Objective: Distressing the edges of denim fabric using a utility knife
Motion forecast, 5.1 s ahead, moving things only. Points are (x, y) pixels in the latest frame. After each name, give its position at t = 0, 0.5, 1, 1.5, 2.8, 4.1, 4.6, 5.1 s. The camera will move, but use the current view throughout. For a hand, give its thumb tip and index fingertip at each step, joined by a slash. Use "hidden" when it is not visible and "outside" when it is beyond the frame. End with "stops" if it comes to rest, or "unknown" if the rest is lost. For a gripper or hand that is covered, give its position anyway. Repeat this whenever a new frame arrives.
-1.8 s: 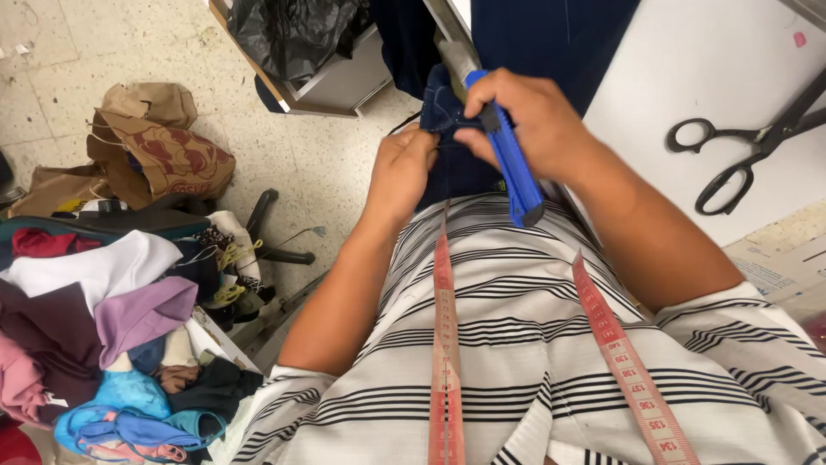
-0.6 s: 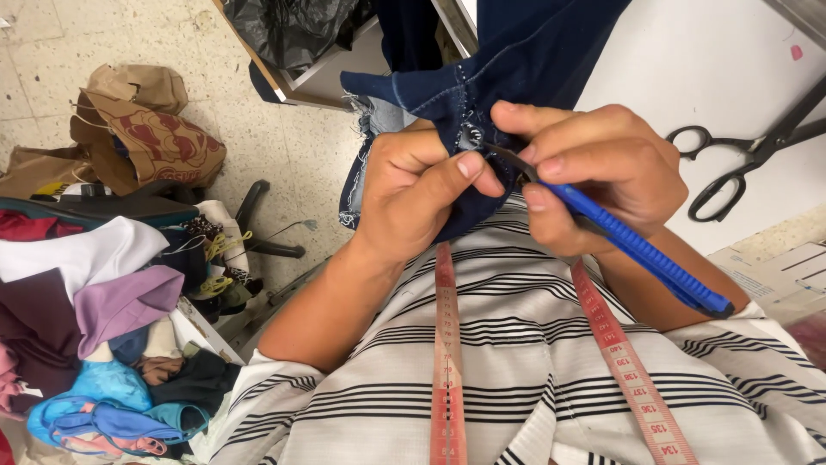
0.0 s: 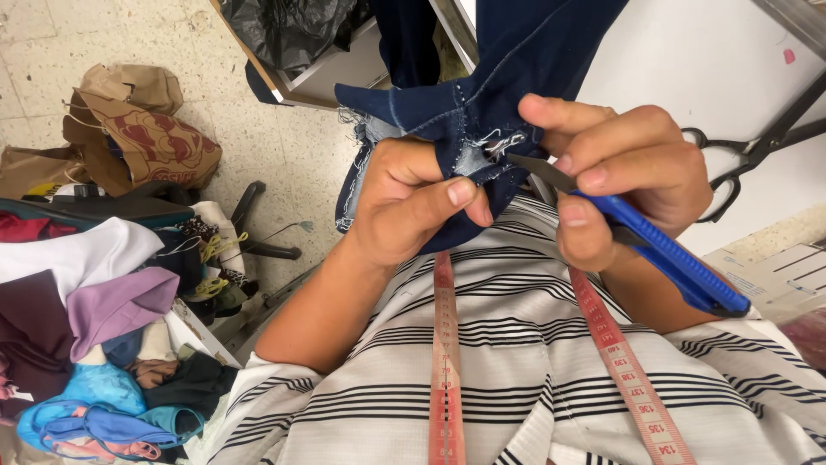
blue utility knife: (639, 232) (641, 245) (654, 263) (502, 167) (601, 229) (622, 269) (527, 141) (518, 128)
dark blue denim jeans: (480, 97) (488, 106) (492, 105) (471, 66) (449, 65) (470, 70) (472, 37) (434, 68)
left hand: (474, 185)/(486, 217) (450, 233)/(467, 251) (416, 233)/(448, 253) (455, 159)/(433, 142) (442, 150)/(468, 172) (364, 203)/(415, 250) (405, 98)/(423, 133) (411, 123)/(423, 152)
right hand: (573, 200)/(587, 182) (570, 202)/(578, 188) (560, 225)/(557, 215) (437, 122)/(476, 101) (507, 179)/(482, 160) (534, 216)/(526, 207) (435, 98)/(461, 98) (426, 78)/(452, 77)

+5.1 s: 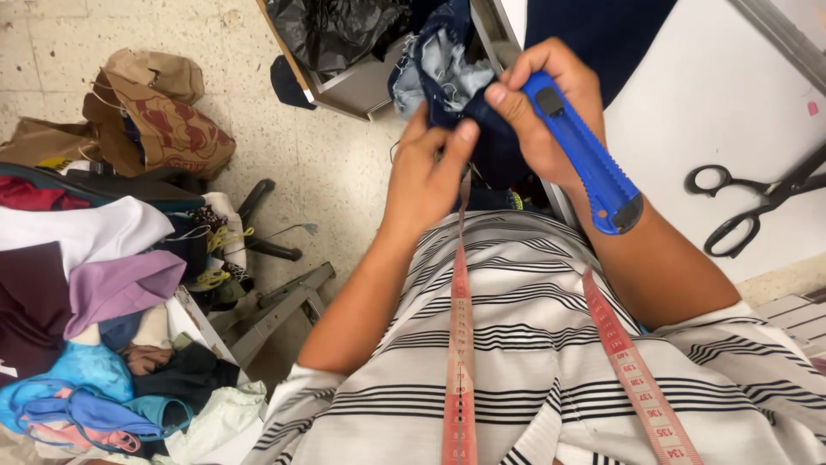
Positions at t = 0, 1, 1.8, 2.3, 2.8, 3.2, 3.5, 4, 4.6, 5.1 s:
blue utility knife: (573, 142) (703, 182) (672, 253) (711, 272) (614, 178) (586, 126) (546, 156) (581, 160) (615, 156) (638, 126)
dark blue denim jeans: (497, 78) (521, 84) (550, 82) (587, 68) (582, 44) (504, 88) (545, 56) (565, 41) (548, 79) (549, 84)
left hand: (469, 127)/(468, 159) (491, 127)/(498, 148) (518, 166)/(519, 193) (563, 238)/(626, 107) (532, 109)/(537, 122) (452, 157)/(454, 146) (480, 78)/(484, 100) (499, 111)/(496, 147) (477, 125)/(490, 170) (477, 109)/(485, 155)
right hand: (489, 85)/(514, 88) (610, 148)/(587, 97) (606, 196)/(618, 191) (658, 243)/(664, 224) (552, 107)/(596, 87) (522, 61)/(548, 69) (479, 109)/(504, 106) (508, 112)/(556, 87) (540, 102)/(599, 77) (548, 71)/(604, 41)

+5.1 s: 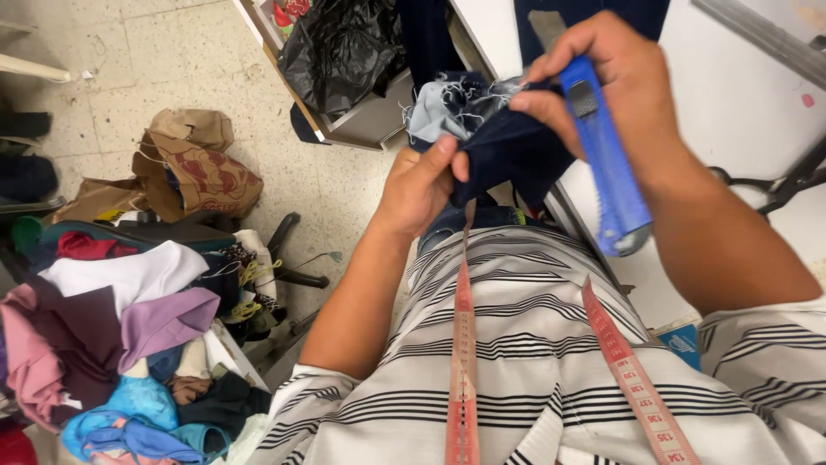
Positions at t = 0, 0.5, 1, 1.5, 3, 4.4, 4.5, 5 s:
blue utility knife: (596, 139) (631, 245) (624, 262) (666, 276) (611, 166) (646, 263) (655, 274) (602, 159)
dark blue denim jeans: (510, 110) (520, 94) (526, 104) (540, 110) (534, 92) (539, 109) (543, 108) (543, 58)
left hand: (449, 138)/(463, 178) (501, 147)/(513, 188) (509, 177)/(518, 222) (453, 242)/(485, 280) (501, 158)/(518, 191) (491, 226)/(502, 270) (469, 251)/(577, 143) (481, 123)/(475, 168)
right hand: (507, 98)/(552, 68) (564, 209)/(532, 182) (561, 215)/(576, 199) (604, 234)/(619, 228) (541, 98)/(570, 99) (584, 215)/(597, 203) (592, 234)/(604, 228) (546, 83)/(576, 78)

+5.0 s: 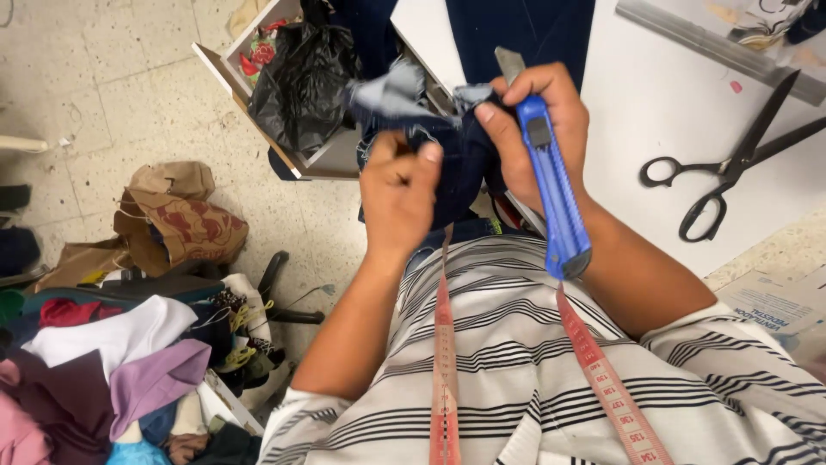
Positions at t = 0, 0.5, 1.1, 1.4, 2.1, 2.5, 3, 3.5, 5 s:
blue utility knife: (546, 168) (528, 209) (565, 268) (574, 273) (610, 258) (615, 273) (629, 267) (529, 169) (575, 249)
dark blue denim jeans: (478, 84) (464, 120) (438, 124) (435, 121) (453, 121) (453, 136) (462, 141) (458, 124) (448, 124)
left hand: (432, 149)/(435, 190) (422, 168)/(435, 221) (448, 207)/(475, 241) (444, 211)/(481, 246) (448, 230)/(470, 265) (438, 268)/(473, 296) (428, 247)/(457, 280) (416, 111)/(435, 129) (451, 191)/(481, 237)
right hand: (484, 106)/(509, 99) (459, 161)/(486, 147) (508, 229)/(493, 211) (500, 232)/(522, 216) (558, 225)/(565, 211) (547, 229)/(551, 222) (560, 238)/(562, 237) (455, 122)/(487, 113) (504, 217)/(527, 200)

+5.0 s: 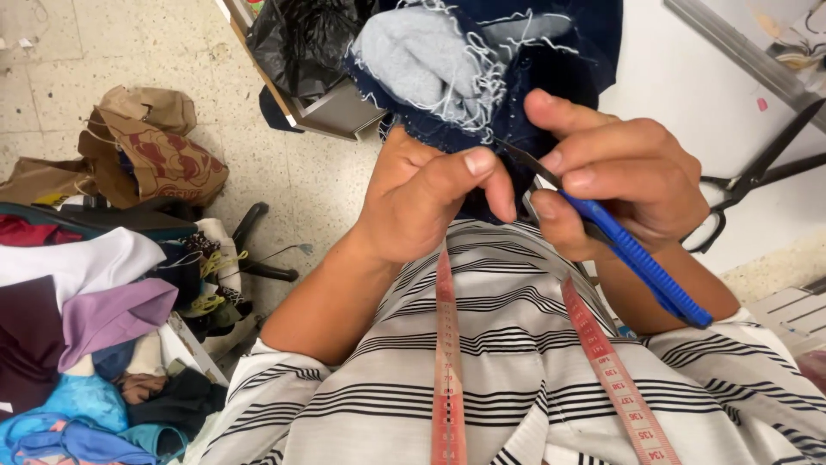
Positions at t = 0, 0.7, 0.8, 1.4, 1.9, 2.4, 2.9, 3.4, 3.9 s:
blue utility knife: (616, 236) (652, 241) (651, 246) (559, 154) (559, 135) (577, 24) outside outside outside
dark blue denim jeans: (503, 78) (516, 79) (518, 79) (503, 62) (480, 75) outside outside outside outside
left hand: (493, 154)/(511, 211) (481, 200)/(500, 247) (485, 203)/(504, 252) (483, 100)/(492, 110) (450, 98)/(484, 127) outside/(447, 64) outside outside outside
right hand: (542, 192)/(575, 176) (593, 200)/(619, 186) (589, 204)/(613, 192) (491, 87)/(518, 83) (455, 105)/(478, 102) outside outside outside outside

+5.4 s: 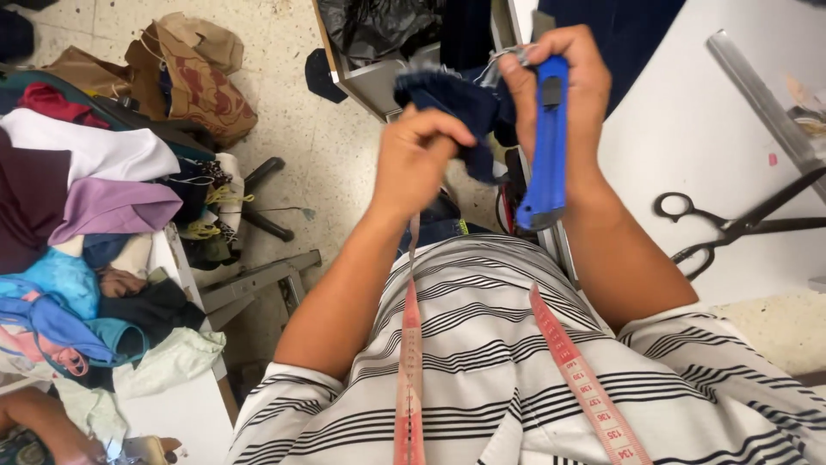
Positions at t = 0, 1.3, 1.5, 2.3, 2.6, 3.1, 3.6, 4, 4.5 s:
blue utility knife: (550, 129) (534, 24) outside outside outside outside outside outside outside
dark blue denim jeans: (490, 90) outside outside outside outside outside outside outside outside
left hand: (447, 143)/(468, 141) outside/(444, 15) outside/(438, 16) outside outside outside outside outside outside
right hand: (506, 53)/(533, 60) outside outside outside outside outside outside outside outside

